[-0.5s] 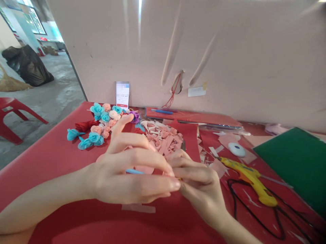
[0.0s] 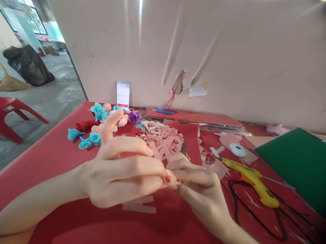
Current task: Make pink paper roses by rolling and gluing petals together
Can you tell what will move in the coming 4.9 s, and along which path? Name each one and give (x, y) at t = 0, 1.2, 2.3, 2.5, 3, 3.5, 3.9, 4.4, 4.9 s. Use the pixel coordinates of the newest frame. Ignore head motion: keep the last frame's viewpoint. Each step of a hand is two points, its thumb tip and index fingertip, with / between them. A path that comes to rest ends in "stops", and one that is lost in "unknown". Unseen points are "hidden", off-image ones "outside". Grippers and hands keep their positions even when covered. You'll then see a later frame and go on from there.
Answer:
small pink paper rose: (170, 180) (168, 178) (172, 177) (172, 177) (172, 184) (171, 192) (168, 180) (165, 181) (164, 175)
left hand: (153, 170)/(157, 182) (161, 172)/(157, 183) (163, 172)/(159, 176) (161, 172)/(163, 179) (161, 166)/(160, 188) (160, 175)/(161, 194) (169, 180)/(166, 181) (165, 172)/(164, 182) (161, 173)/(161, 180)
right hand: (166, 182)/(159, 181) (166, 181)/(164, 192) (170, 179)/(165, 178) (170, 179)/(165, 180) (171, 179)/(162, 184) (168, 182)/(162, 189) (170, 177)/(163, 182) (172, 178)/(164, 187) (170, 179)/(171, 186)

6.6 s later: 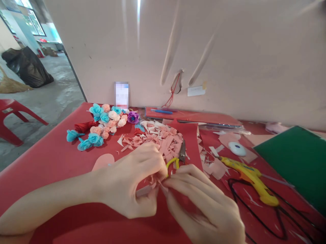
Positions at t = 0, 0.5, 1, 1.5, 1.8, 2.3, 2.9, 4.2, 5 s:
small pink paper rose: (154, 182) (154, 179) (154, 174) (152, 171) (159, 171) (171, 191) (170, 196) (166, 190) (159, 194)
left hand: (148, 186)/(156, 187) (150, 182)/(156, 184) (151, 177)/(155, 178) (152, 174)/(155, 174) (152, 178)/(155, 174) (167, 179)/(172, 188) (164, 183)/(162, 188) (161, 178)/(157, 185) (164, 184)/(157, 191)
right hand: (172, 184)/(161, 191) (169, 180)/(164, 189) (168, 177)/(161, 182) (170, 175)/(161, 178) (172, 175)/(161, 180) (175, 172)/(163, 182) (177, 175)/(164, 182) (180, 175)/(165, 179) (175, 177)/(162, 187)

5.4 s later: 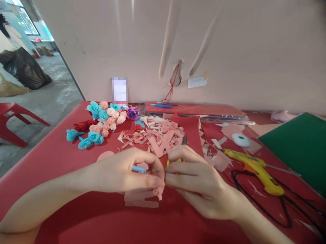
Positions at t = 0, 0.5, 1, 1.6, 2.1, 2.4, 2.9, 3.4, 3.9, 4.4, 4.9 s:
small pink paper rose: (158, 192) (161, 190) (167, 182) (166, 174) (171, 154) (168, 159) (167, 161) (166, 164) (176, 167) (173, 175) (173, 178)
left hand: (166, 182)/(158, 189) (170, 172)/(167, 190) (161, 171)/(167, 180) (167, 181)/(166, 176) (153, 155)/(164, 149) (153, 158)/(165, 157) (155, 160)/(163, 158) (153, 158)/(162, 162) (161, 166)/(160, 171) (164, 168)/(163, 173) (175, 180)/(165, 179)
right hand: (173, 175)/(161, 190) (174, 172)/(165, 189) (174, 166)/(164, 179) (173, 164)/(165, 178) (170, 162)/(164, 173) (166, 167)/(161, 177) (167, 171)/(157, 169) (165, 172)/(157, 168) (175, 162)/(165, 173) (178, 165)/(165, 172) (174, 167)/(163, 178)

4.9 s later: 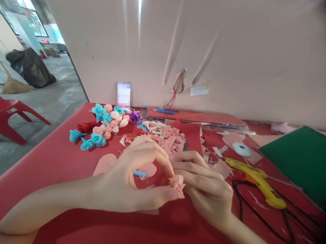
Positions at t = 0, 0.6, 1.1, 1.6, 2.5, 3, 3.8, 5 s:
small pink paper rose: (177, 184) (171, 166) (182, 159) (183, 166) (170, 180) (167, 183) (167, 182) (167, 168)
left hand: (181, 187)/(171, 184) (168, 171)/(173, 160) (175, 185)/(171, 190) (176, 189)/(168, 183) (160, 175)/(160, 184) (159, 177)/(156, 184) (161, 179)/(156, 184) (156, 163)/(155, 172)
right hand: (178, 174)/(167, 183) (176, 174)/(177, 173) (186, 164)/(184, 169) (179, 171)/(176, 178) (180, 178)/(170, 183) (181, 179)/(168, 186) (177, 181)/(169, 186) (181, 167)/(170, 169)

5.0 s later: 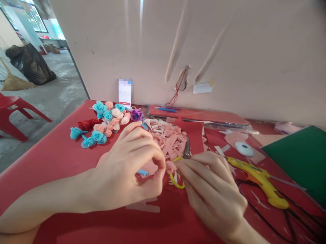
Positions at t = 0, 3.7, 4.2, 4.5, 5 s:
small pink paper rose: (171, 167) (178, 183) (190, 191) (193, 193) (183, 169)
right hand: (185, 166)/(174, 168) (173, 182)/(161, 200) (183, 181)/(171, 189) (184, 185)/(173, 185) (176, 170)/(165, 190)

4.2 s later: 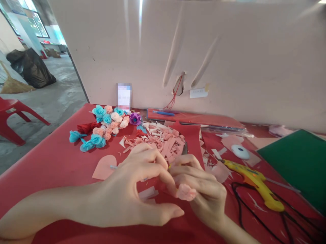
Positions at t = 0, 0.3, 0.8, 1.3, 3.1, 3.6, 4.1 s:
small pink paper rose: (186, 193) (189, 195) (179, 172) (177, 180) (172, 185) stops
left hand: (174, 202)/(174, 196) (181, 198)/(184, 199) (164, 167)/(168, 174) (166, 170)/(168, 173) unknown
right hand: (179, 183)/(168, 192) (181, 187)/(170, 187) (173, 173)/(162, 192) (172, 183)/(171, 203) (168, 190)/(162, 216) (167, 191)/(163, 212) (163, 188)/(153, 203)

